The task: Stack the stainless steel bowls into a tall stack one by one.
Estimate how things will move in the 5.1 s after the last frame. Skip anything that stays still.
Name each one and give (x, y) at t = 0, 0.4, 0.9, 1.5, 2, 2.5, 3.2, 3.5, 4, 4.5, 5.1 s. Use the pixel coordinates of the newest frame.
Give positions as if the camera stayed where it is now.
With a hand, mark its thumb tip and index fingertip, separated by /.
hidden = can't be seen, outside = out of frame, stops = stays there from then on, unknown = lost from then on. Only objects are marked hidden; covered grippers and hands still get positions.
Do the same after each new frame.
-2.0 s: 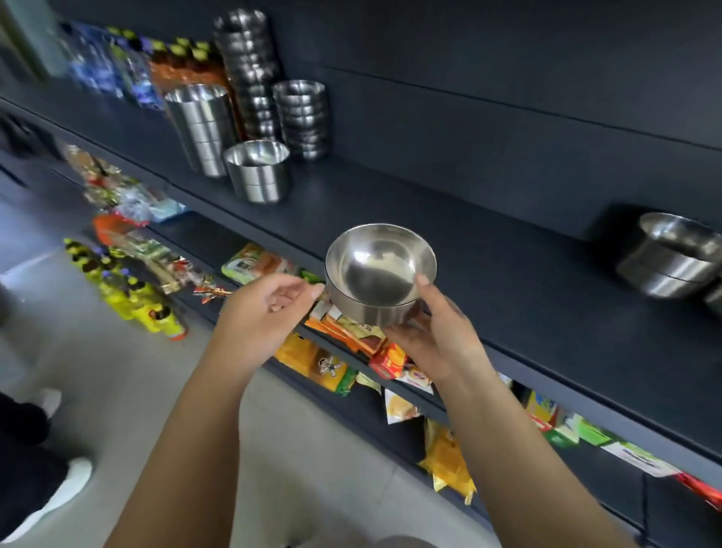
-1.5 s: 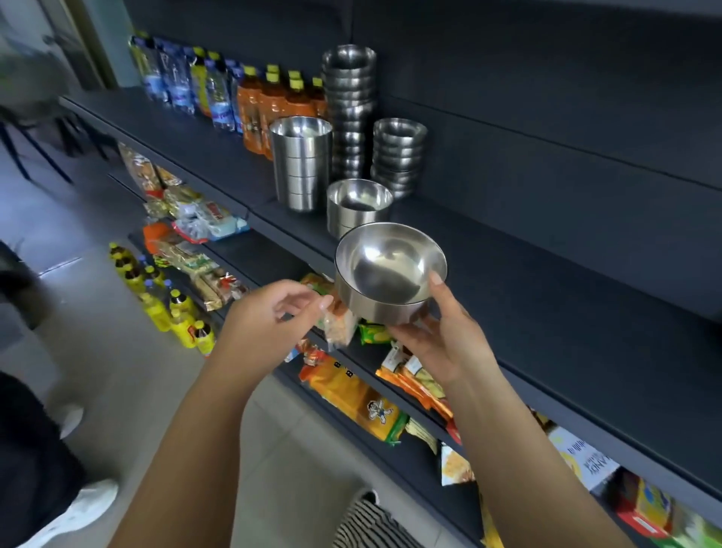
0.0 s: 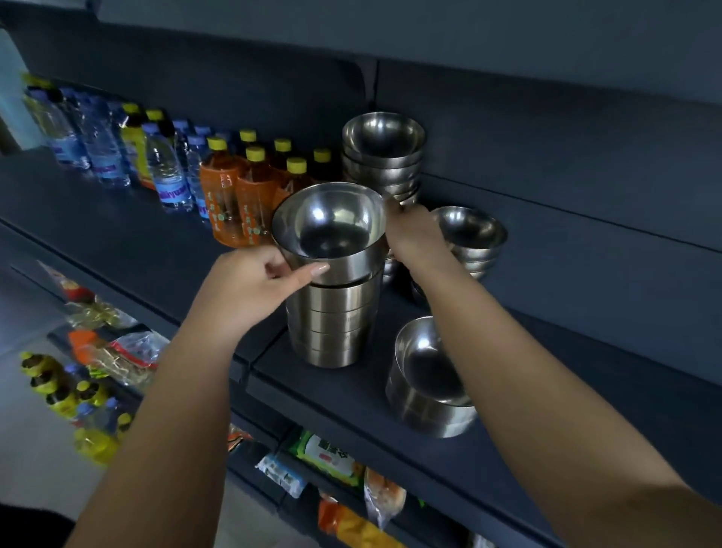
stainless steel bowl: (331, 232) (316, 234) (296, 229) (284, 224) (345, 303) hidden hidden hidden hidden hidden hidden
left hand: (321, 263)/(288, 283) (317, 262)/(285, 279) (295, 260)/(279, 199) (287, 251)/(275, 206) (641, 504)/(604, 474) unknown
right hand: (385, 191)/(381, 218) (381, 207)/(378, 233) (379, 218)/(364, 224) (395, 225)/(380, 243) (721, 531)/outside unknown

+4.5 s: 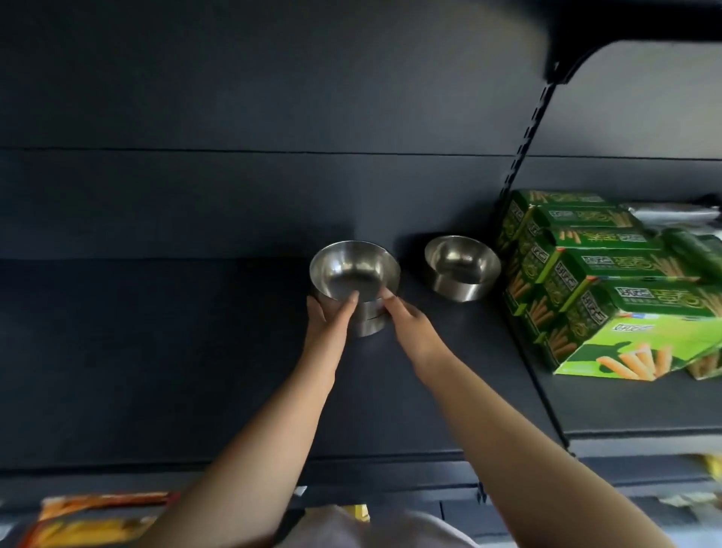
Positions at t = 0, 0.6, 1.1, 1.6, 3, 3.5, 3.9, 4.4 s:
stack of two steel bowls: (354, 286) (282, 341) (301, 368) (301, 368) (301, 368) (301, 368) (301, 368) (273, 386)
stainless steel bowl: (461, 268) (461, 268) (461, 268) (458, 267) (415, 286) (288, 305) (290, 310) (294, 305)
left hand: (359, 286)/(315, 288) (287, 349)/(246, 332) (364, 306)/(361, 287) (447, 284)/(451, 305) (416, 292)/(343, 257) (232, 311)/(217, 300) (243, 318)/(224, 299) (247, 326)/(245, 301)
right hand: (377, 288)/(369, 298) (314, 352)/(323, 354) (416, 324)/(403, 333) (484, 264)/(484, 283) (461, 344)/(447, 272) (307, 344)/(316, 288) (307, 349)/(324, 289) (305, 358)/(331, 289)

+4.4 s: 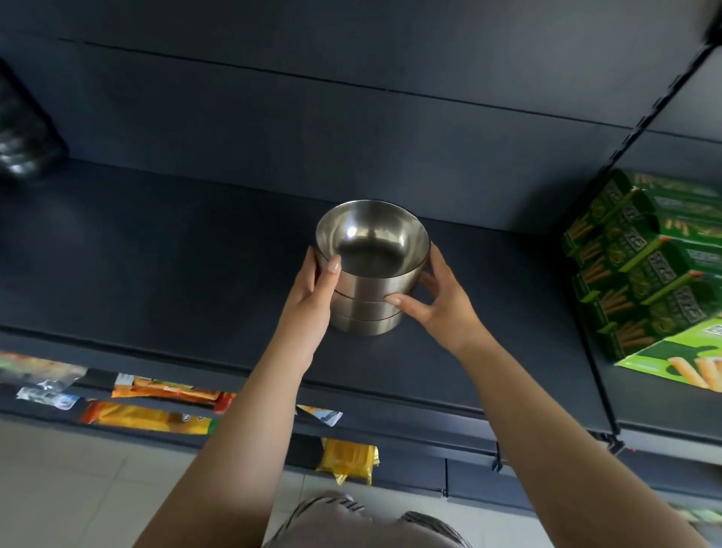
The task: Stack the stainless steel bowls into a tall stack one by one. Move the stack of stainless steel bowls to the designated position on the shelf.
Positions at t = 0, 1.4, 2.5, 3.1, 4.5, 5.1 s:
stack of two steel bowls: (364, 314) hidden outside outside outside outside
stainless steel bowl: (372, 247) outside outside outside outside outside
left hand: (346, 253)/(331, 234) outside outside outside outside outside
right hand: (382, 298)/(413, 238) outside outside outside outside outside

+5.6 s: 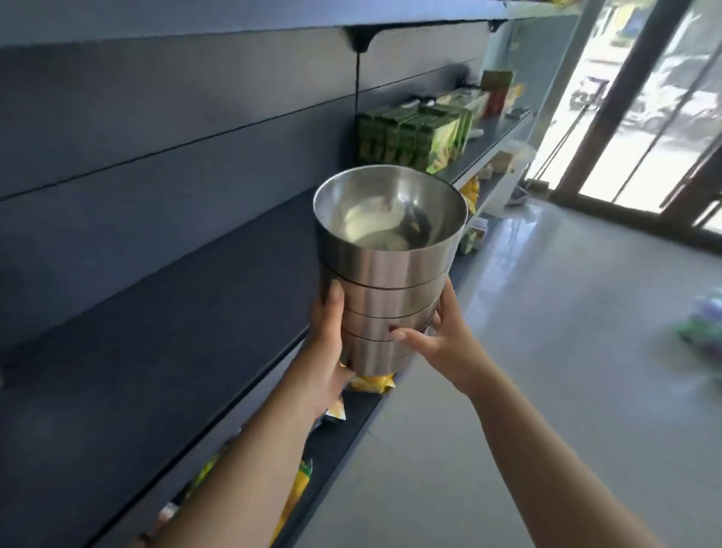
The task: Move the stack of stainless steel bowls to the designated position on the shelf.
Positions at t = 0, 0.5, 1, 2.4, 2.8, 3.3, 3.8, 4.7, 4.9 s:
stack of two steel bowls: (381, 308) (600, 267) (626, 197) (522, 99) (465, 107) (434, 134) (431, 135) (398, 126) (388, 125)
stainless steel bowl: (389, 225) (632, 196) (656, 140) (514, 67) (455, 75) (424, 105) (422, 107) (389, 100) (379, 99)
stack of two steel bowls: (376, 355) (557, 316) (592, 242) (506, 132) (455, 139) (429, 161) (429, 160) (398, 150) (389, 149)
left hand: (340, 275)/(354, 270) (571, 239)/(555, 239) (619, 170)/(586, 182) (506, 90)/(464, 112) (448, 99)/(413, 120) (421, 123)/(386, 151) (414, 131)/(383, 155) (377, 127)/(361, 153) (369, 124)/(355, 151)
right hand: (387, 341)/(406, 269) (590, 297)/(605, 243) (615, 225)/(635, 188) (504, 120)/(480, 101) (451, 128)/(423, 114) (424, 156)/(403, 144) (422, 152)/(403, 143) (388, 133)/(383, 140) (376, 139)/(375, 135)

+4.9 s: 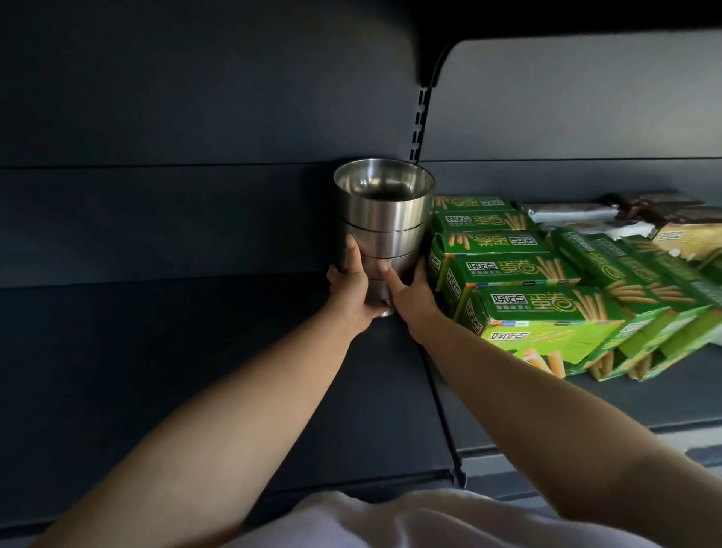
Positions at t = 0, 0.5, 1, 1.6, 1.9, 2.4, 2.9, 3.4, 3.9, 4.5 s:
stack of two steel bowls: (382, 251) (381, 247) (386, 236) stops
left hand: (350, 231)/(340, 257) (348, 231)/(346, 252) (227, 320)/(231, 323) outside unknown
right hand: (375, 259)/(416, 245) (377, 247)/(405, 253) (283, 320)/(289, 313) outside unknown

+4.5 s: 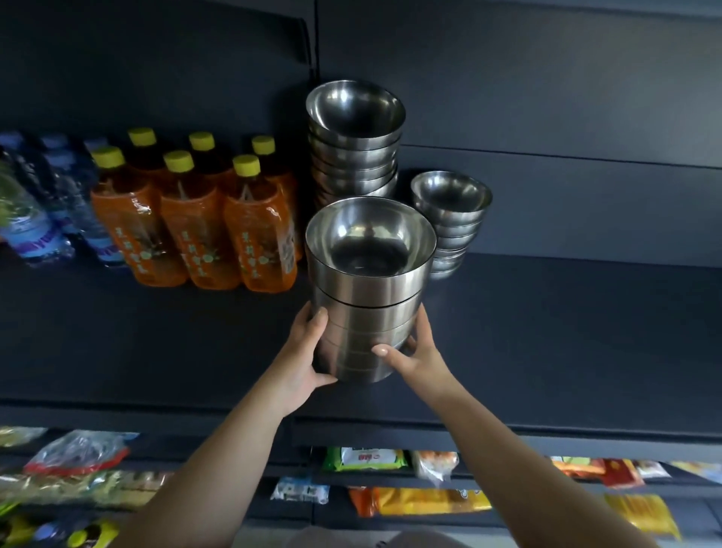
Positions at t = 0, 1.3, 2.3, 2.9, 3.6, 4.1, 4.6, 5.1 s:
stainless steel bowl: (370, 249) hidden hidden outside outside outside outside outside
tall stack of steel bowls: (363, 338) outside outside outside outside outside outside outside

